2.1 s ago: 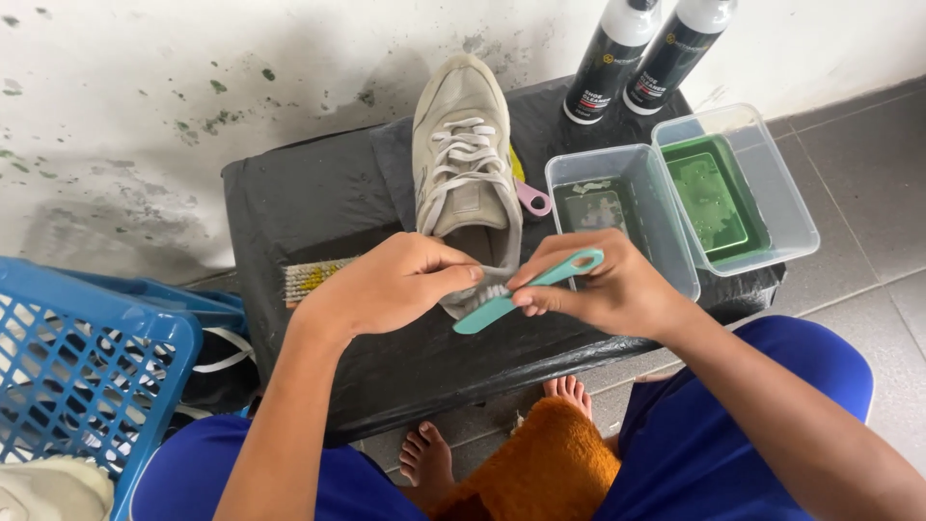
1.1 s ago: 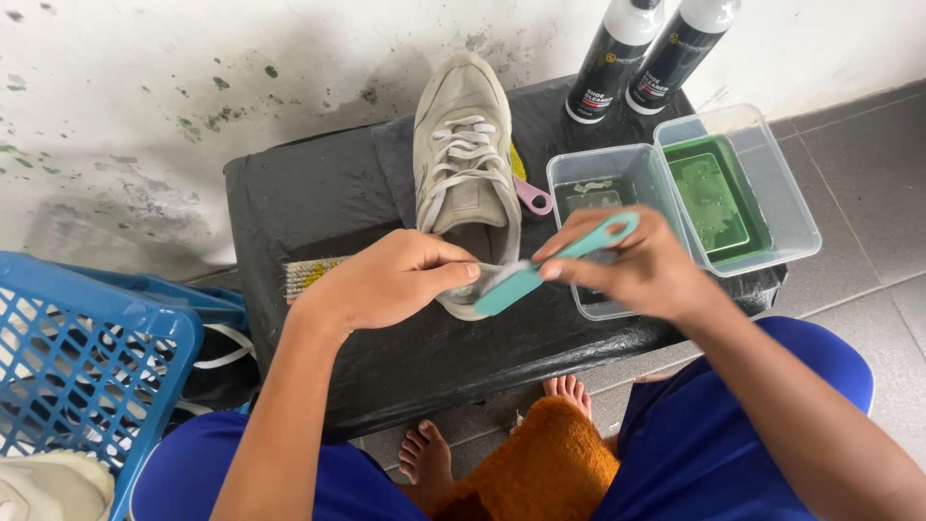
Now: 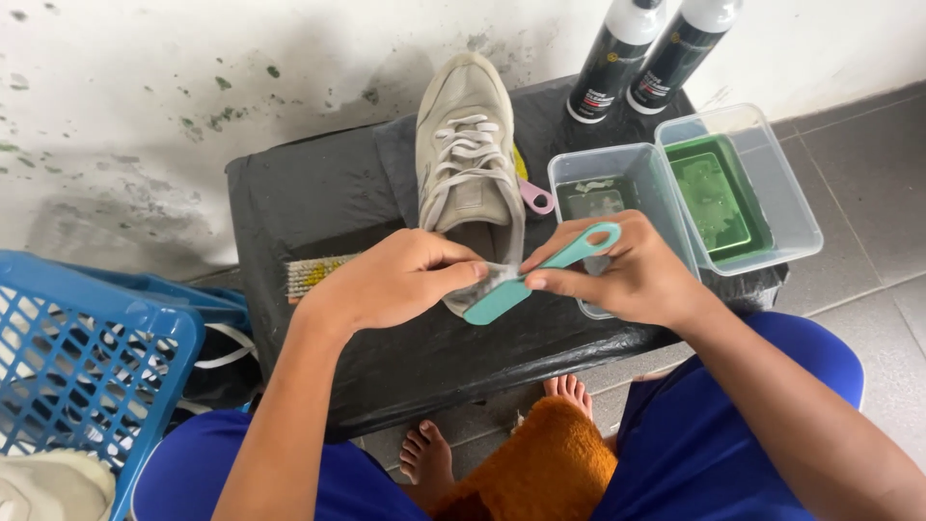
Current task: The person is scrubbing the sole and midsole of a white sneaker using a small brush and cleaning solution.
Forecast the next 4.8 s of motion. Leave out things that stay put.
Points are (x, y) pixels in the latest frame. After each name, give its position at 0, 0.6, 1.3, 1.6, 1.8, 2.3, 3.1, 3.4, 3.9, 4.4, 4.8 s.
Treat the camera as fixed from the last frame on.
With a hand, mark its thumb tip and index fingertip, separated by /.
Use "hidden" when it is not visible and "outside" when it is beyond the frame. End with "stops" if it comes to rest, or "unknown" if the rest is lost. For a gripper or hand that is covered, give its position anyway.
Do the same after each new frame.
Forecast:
off-white sneaker: (469, 181) (472, 175) (468, 175) (469, 174) (466, 179) (472, 174) (469, 180) (472, 179) (474, 179) (456, 187) (452, 190)
teal scrub brush: (540, 274) (648, 173) (579, 264) (587, 255) (572, 266) (576, 252) (555, 277) (538, 291) (690, 184) (657, 198) (623, 272)
left hand: (475, 264)/(486, 294) (461, 287)/(453, 278) (483, 279)/(499, 274) (479, 268)/(500, 270) (476, 262)/(493, 269) (477, 252)/(495, 266) (477, 253)/(488, 264) (479, 248)/(490, 259) (477, 277)/(488, 272) (452, 269)/(445, 298) (473, 263)/(473, 276)
right hand: (531, 283)/(525, 275) (641, 174)/(639, 178) (568, 275)/(565, 271) (576, 266)/(573, 262) (566, 269)/(559, 273) (570, 257)/(561, 257) (548, 277)/(542, 284) (525, 292)/(519, 290) (678, 171)/(676, 170) (644, 194)/(643, 207) (615, 260)/(599, 252)

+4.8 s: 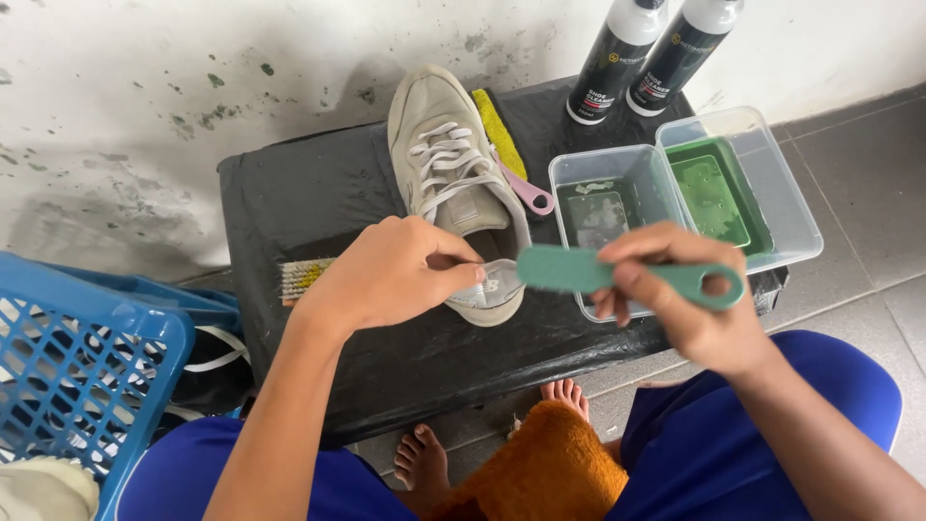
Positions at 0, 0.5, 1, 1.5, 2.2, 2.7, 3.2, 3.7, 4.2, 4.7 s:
teal scrub brush: (627, 276) (551, 318) (548, 316) (495, 335) (564, 317) (530, 336) (496, 337) (512, 335) (532, 347) (527, 346)
left hand: (476, 266)/(474, 280) (473, 269)/(480, 270) (472, 267)/(479, 267) (477, 262)/(484, 271) (479, 267)/(483, 270) (485, 266)/(485, 273) (483, 265)/(487, 272) (478, 274)/(475, 273) (475, 278)/(472, 275) (476, 286)/(474, 280)
right hand: (618, 265)/(603, 256) (554, 317)/(528, 305) (546, 316)/(527, 303) (491, 333)/(471, 323) (562, 311)/(547, 305) (521, 336)/(507, 321) (493, 336)/(476, 330) (515, 349)/(487, 319) (528, 356)/(504, 330) (522, 351)/(506, 322)

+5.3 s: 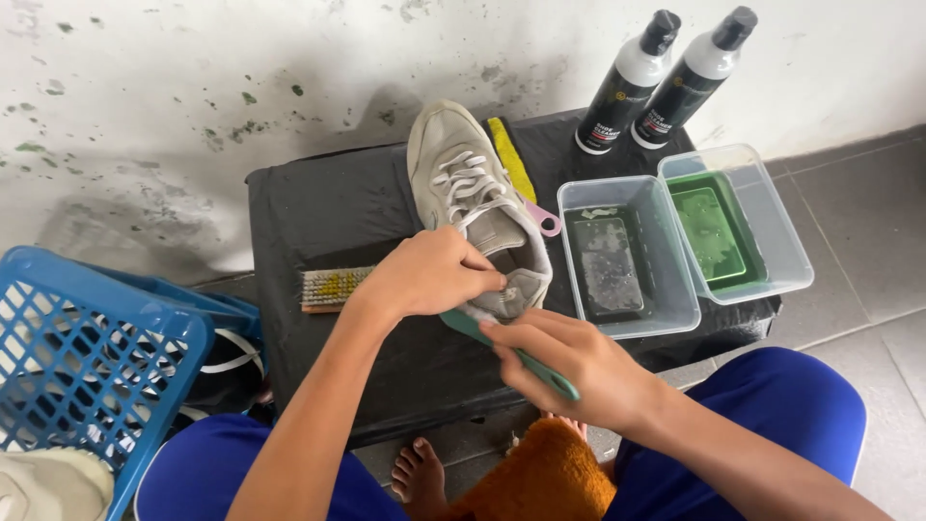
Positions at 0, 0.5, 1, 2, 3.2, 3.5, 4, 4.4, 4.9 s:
teal scrub brush: (506, 352) (562, 337) (549, 312) (593, 285) (581, 301) (574, 306) (617, 266) (611, 267) (589, 293)
right hand: (507, 362)/(483, 333) (551, 341)/(537, 321) (541, 309)/(524, 298) (585, 289)/(566, 279) (580, 303)/(558, 295) (573, 309)/(554, 302) (614, 264)/(593, 255) (606, 264)/(589, 258) (586, 296)/(566, 289)

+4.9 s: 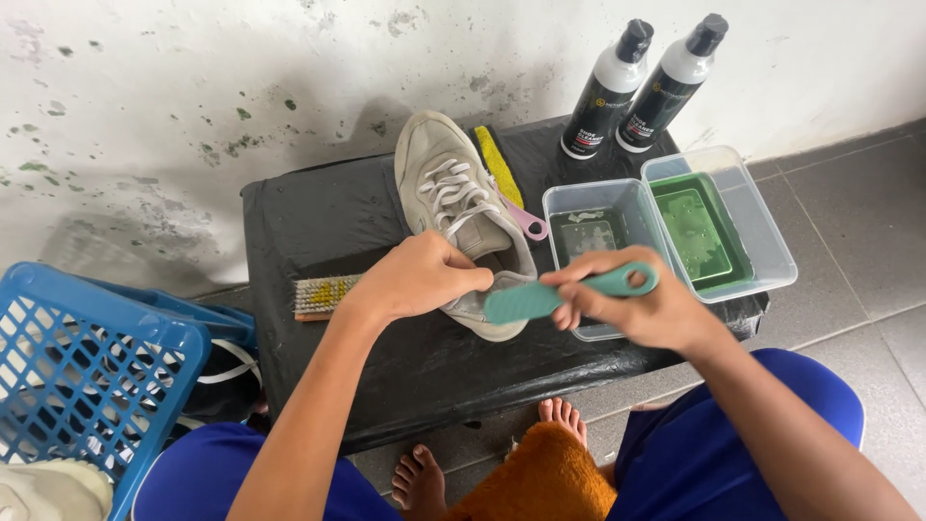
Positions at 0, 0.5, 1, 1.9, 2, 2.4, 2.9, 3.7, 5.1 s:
off-white sneaker: (462, 219) (464, 223) (464, 222) (476, 226) (474, 226) (470, 223) (489, 232) (473, 245) (455, 248)
teal scrub brush: (569, 291) (584, 278) (587, 273) (634, 234) (638, 227) (641, 226) (655, 221) (650, 231) (532, 256)
left hand: (493, 286)/(480, 281) (497, 286)/(484, 281) (496, 286)/(483, 281) (468, 272)/(465, 224) (465, 258)/(465, 218) (460, 235)/(481, 183) (426, 216)/(471, 180) (408, 232)/(446, 213) (407, 238)/(428, 211)
right hand: (566, 294)/(547, 287) (583, 279)/(565, 273) (588, 275)/(571, 269) (622, 233)/(609, 228) (633, 223)/(617, 214) (637, 219)/(621, 213) (651, 214)/(634, 208) (646, 222)/(631, 213) (535, 257)/(522, 245)

